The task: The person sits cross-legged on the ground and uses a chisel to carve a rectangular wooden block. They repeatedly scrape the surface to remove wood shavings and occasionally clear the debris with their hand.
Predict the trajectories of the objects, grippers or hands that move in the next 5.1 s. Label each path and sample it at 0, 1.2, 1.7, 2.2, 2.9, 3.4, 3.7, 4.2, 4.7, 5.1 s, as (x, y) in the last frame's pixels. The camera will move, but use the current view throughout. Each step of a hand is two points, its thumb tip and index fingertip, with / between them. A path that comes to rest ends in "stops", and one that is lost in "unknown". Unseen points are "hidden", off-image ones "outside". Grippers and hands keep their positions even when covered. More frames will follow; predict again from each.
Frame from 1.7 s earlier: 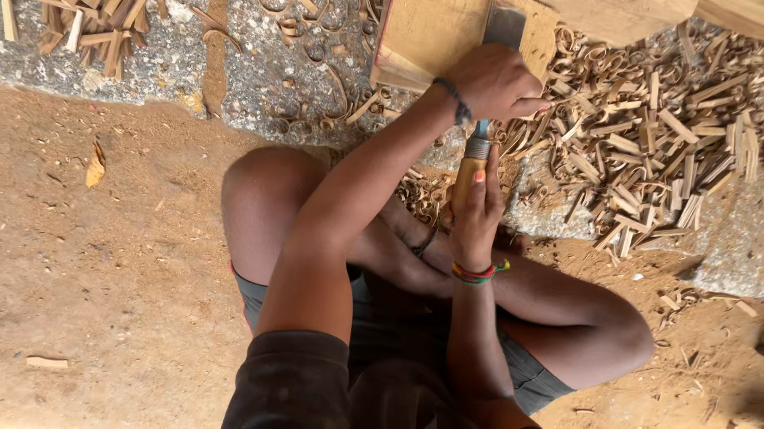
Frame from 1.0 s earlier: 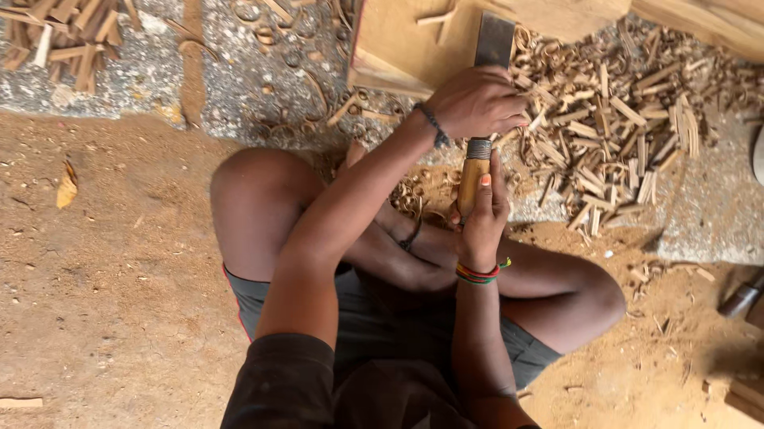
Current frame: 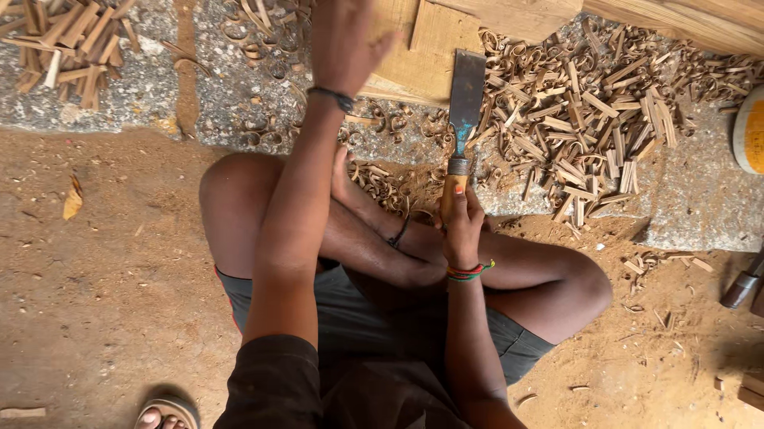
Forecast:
wide chisel with yellow wooden handle: (461, 138) (440, 151) (441, 151) (434, 146) (430, 138) (434, 111) (437, 103) (491, 134) (465, 155) (453, 145)
thin wooden stick: (415, 24) (415, 24) (415, 24) (415, 24) (415, 24) (415, 24) (415, 24) (415, 24) (415, 24) (416, 7)
right hand: (462, 186)/(446, 186) (453, 199)/(456, 171) (453, 197)/(456, 172) (440, 194)/(445, 166) (432, 189)/(440, 160) (438, 160)/(446, 133) (434, 156)/(447, 126) (471, 190)/(487, 161) (449, 209)/(472, 180) (440, 203)/(462, 175)

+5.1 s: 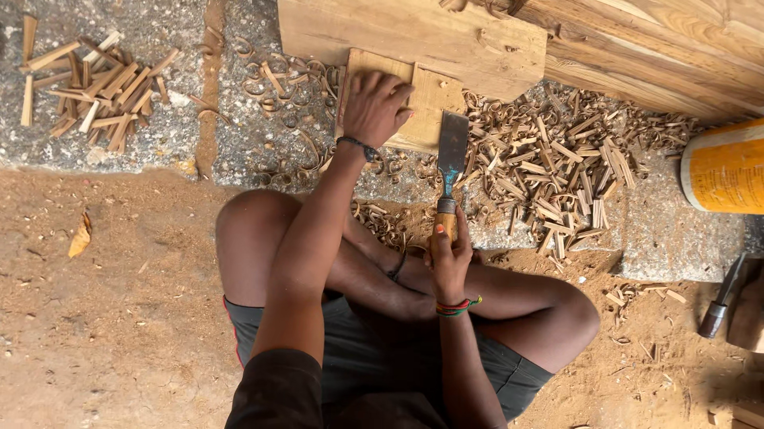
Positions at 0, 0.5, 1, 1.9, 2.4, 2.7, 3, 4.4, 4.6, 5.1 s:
wide chisel with yellow wooden handle: (449, 181) (447, 173) (425, 173) (426, 158) (428, 150) (494, 164) (454, 182) (436, 186) (435, 186) (426, 176)
left hand: (411, 114)/(405, 86) (451, 134)/(448, 85) (472, 179)/(458, 164) (476, 157)/(458, 144) (476, 150)/(470, 127) (449, 131)/(448, 110) (406, 120)/(404, 91) (474, 179)/(449, 182) (474, 171)/(446, 177) (468, 168)/(443, 169)
right hand: (442, 229)/(458, 206) (449, 221)/(458, 199) (441, 213)/(439, 194) (436, 191)/(437, 174) (445, 189)/(443, 171) (483, 207)/(495, 188) (450, 229)/(465, 206) (450, 222)/(449, 202) (449, 221)/(449, 202) (431, 210)/(436, 191)

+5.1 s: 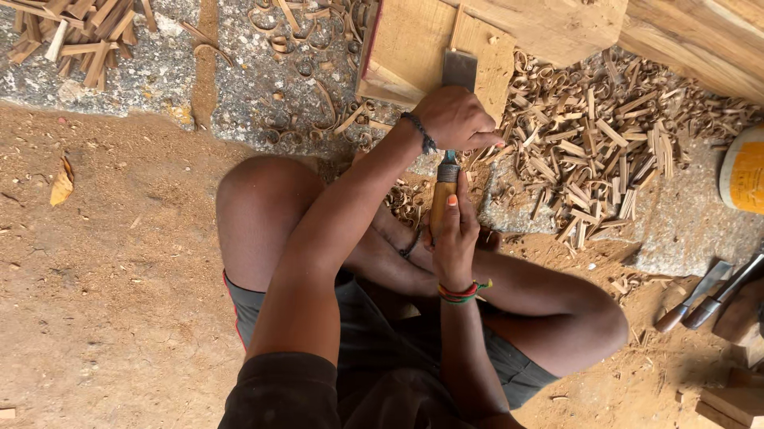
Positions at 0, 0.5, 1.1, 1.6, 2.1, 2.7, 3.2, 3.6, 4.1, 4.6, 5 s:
wide chisel with yellow wooden handle: (451, 149) (448, 143) (451, 127) (482, 127) (462, 158) (457, 147) (464, 124) (455, 117) (503, 149) (476, 175) (475, 179)
left hand: (500, 143)/(470, 138) (501, 145)/(463, 132) (508, 129)/(472, 118) (524, 163)/(493, 141) (504, 175)/(480, 155) (501, 174)/(518, 121) (506, 154)/(537, 81) (499, 141)/(522, 86) (458, 82)/(459, 39) (450, 74)/(447, 33) (448, 73)/(433, 39)
right hand: (456, 198)/(461, 171) (450, 191)/(458, 165) (452, 175)/(460, 149) (477, 182)/(484, 156) (471, 211)/(475, 183) (468, 196)/(469, 170) (470, 173)/(475, 148) (459, 166)/(463, 139) (476, 191)/(470, 186) (448, 226)/(455, 218) (449, 230)/(457, 218)

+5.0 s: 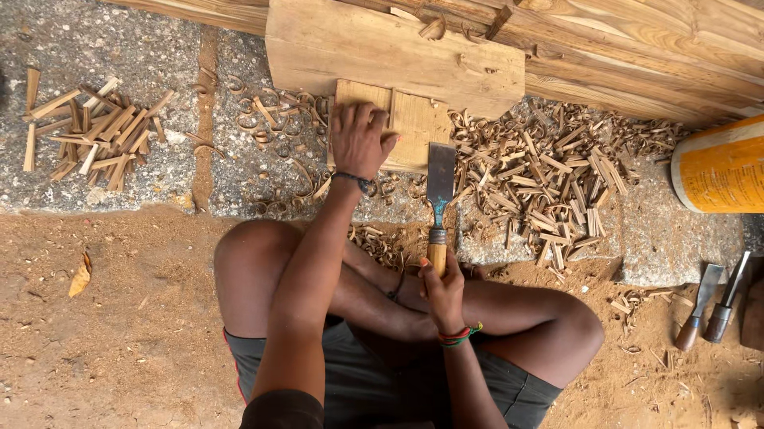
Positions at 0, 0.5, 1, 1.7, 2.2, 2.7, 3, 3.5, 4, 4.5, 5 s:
wide chisel with yellow wooden handle: (438, 212) (434, 212) (420, 204) (415, 200) (408, 197) (410, 180) (410, 153) (406, 158) (483, 184) (447, 189) (443, 201)
thin wooden stick: (392, 108) (390, 104) (390, 104) (390, 104) (390, 104) (390, 104) (390, 104) (390, 104) (390, 104) (400, 107) (332, 124)
left hand: (398, 136)/(380, 115) (458, 195)/(462, 153) (464, 205)/(437, 200) (459, 191)/(432, 194) (455, 191)/(430, 192) (458, 179)/(432, 177) (459, 157)/(429, 153) (456, 161)/(434, 153) (397, 138)/(379, 112) (392, 112)/(384, 105) (313, 128)/(313, 116)
right hand: (425, 260)/(432, 249) (438, 256)/(447, 233) (437, 245)/(435, 223) (432, 241)/(431, 220) (418, 235)/(421, 214) (415, 214)/(421, 194) (415, 189)/(421, 172) (414, 194)/(418, 174) (471, 228)/(484, 206) (441, 233)/(455, 211) (436, 243)/(440, 228)

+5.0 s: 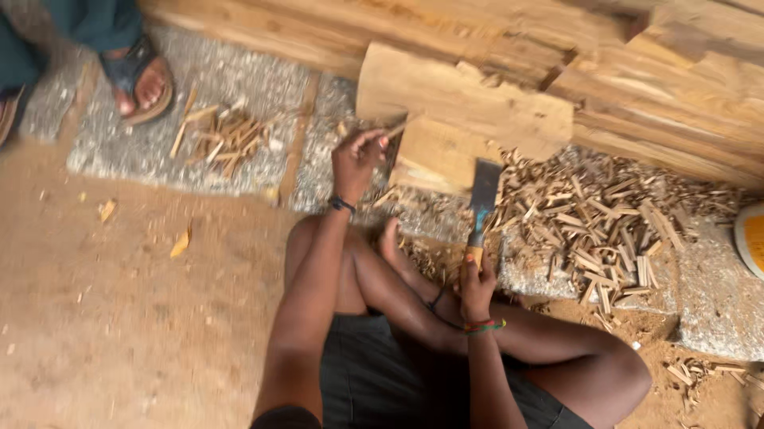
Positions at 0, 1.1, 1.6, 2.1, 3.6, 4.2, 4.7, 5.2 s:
wide chisel with yellow wooden handle: (479, 220) (469, 222) (433, 210) (418, 211) (456, 218) (466, 215) stops
thin wooden stick: hidden hidden hidden hidden (475, 136) (446, 148) (441, 137) (446, 135)
left hand: (378, 137)/(380, 129) (294, 169)/(294, 167) (516, 208)/(517, 202) (538, 214)/(541, 203) (471, 145)/(473, 134) (438, 135)/(452, 124) (440, 158)/(441, 133) (447, 158)/(445, 118)
right hand: (470, 257)/(475, 247) (448, 264)/(451, 259) (431, 259)/(442, 247) (417, 267)/(423, 263) (439, 256)/(444, 258) (449, 251)/(450, 255) (447, 248)/(448, 252) (456, 248)/(458, 246)

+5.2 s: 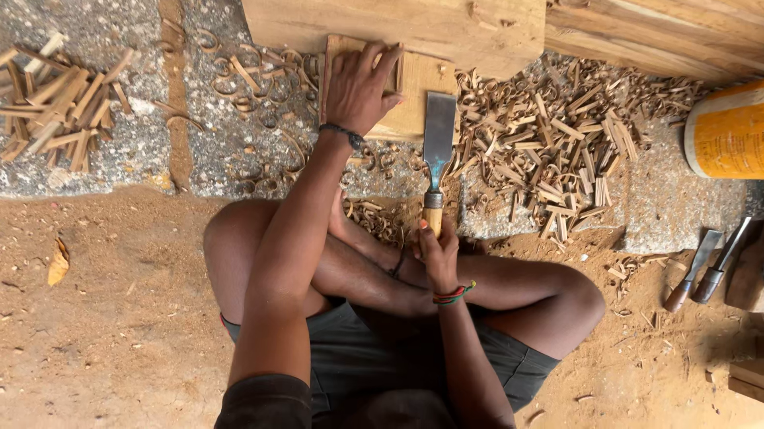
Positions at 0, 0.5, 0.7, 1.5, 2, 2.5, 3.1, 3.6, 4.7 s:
wide chisel with yellow wooden handle: (434, 175) (435, 185) (427, 186) (430, 184) (429, 185) (429, 185) (422, 183) (417, 174) (437, 160)
left hand: (402, 100)/(396, 45) (471, 193)/(463, 169) (471, 196)/(439, 192) (471, 193)/(437, 189) (469, 195)/(437, 190) (469, 195)/(444, 189) (472, 182)/(447, 177) (467, 175)/(437, 171) (463, 166)/(447, 149)
right hand: (423, 220)/(424, 213) (446, 231)/(452, 207) (444, 233)/(446, 207) (447, 231)/(446, 208) (449, 231)/(448, 208) (451, 229)/(447, 206) (432, 227)/(436, 202) (421, 215)/(425, 191) (446, 207)/(448, 182)

